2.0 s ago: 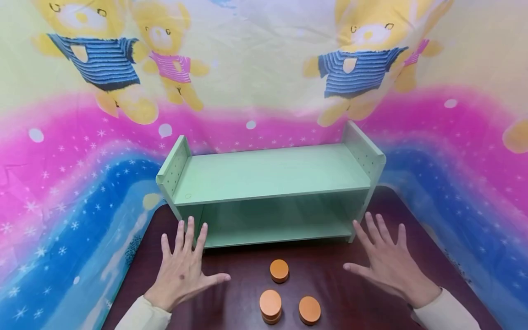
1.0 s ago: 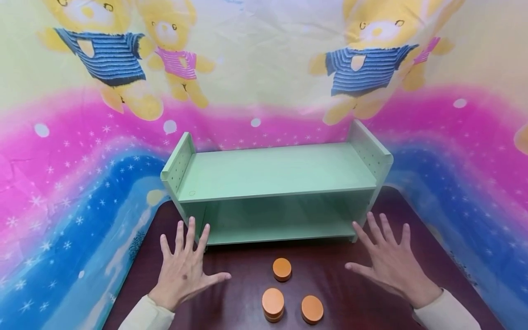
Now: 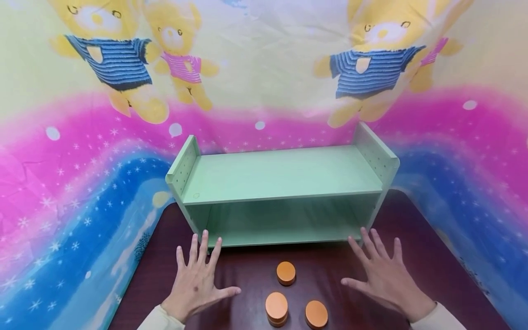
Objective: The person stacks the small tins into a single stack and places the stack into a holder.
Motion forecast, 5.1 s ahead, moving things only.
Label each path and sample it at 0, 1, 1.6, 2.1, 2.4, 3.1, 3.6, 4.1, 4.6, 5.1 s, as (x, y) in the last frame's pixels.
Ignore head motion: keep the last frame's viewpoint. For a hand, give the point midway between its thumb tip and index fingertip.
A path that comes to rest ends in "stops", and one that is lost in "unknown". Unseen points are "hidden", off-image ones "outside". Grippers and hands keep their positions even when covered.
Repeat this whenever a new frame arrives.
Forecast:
left hand: (233, 263) (247, 279) (251, 284) (255, 287) (258, 288) (267, 299) (270, 302) (273, 304) (276, 306) (277, 307)
right hand: (349, 258) (338, 272) (333, 281) (331, 287) (328, 292) (325, 303) (322, 308) (321, 310) stops

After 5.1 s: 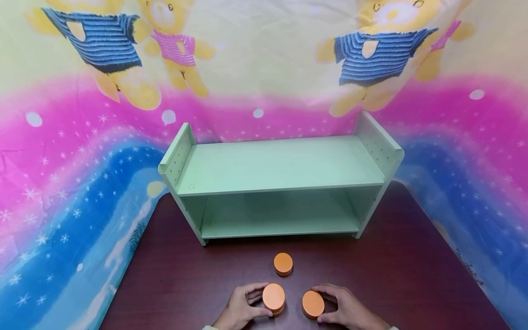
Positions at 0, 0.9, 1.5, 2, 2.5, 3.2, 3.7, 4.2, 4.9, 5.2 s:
small round orange tin: (313, 304) (312, 300) (310, 296) (308, 290) (305, 287) (299, 287) (294, 287) (288, 287) (281, 290) (277, 290)
right hand: (317, 305) (316, 300) (313, 295) (311, 289) (307, 288) (301, 286) (297, 287) (290, 288) (283, 290) (280, 289)

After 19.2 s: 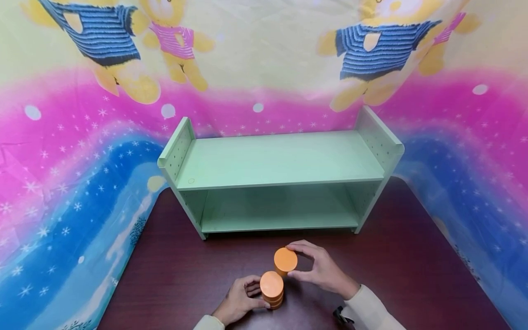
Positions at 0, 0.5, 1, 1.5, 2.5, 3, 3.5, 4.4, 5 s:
small round orange tin: (285, 261) (283, 264) (280, 270) (275, 274) (272, 277) stops
right hand: (289, 262) (287, 265) (284, 270) (279, 275) (274, 278) (274, 279) (274, 279) (276, 278) (279, 283)

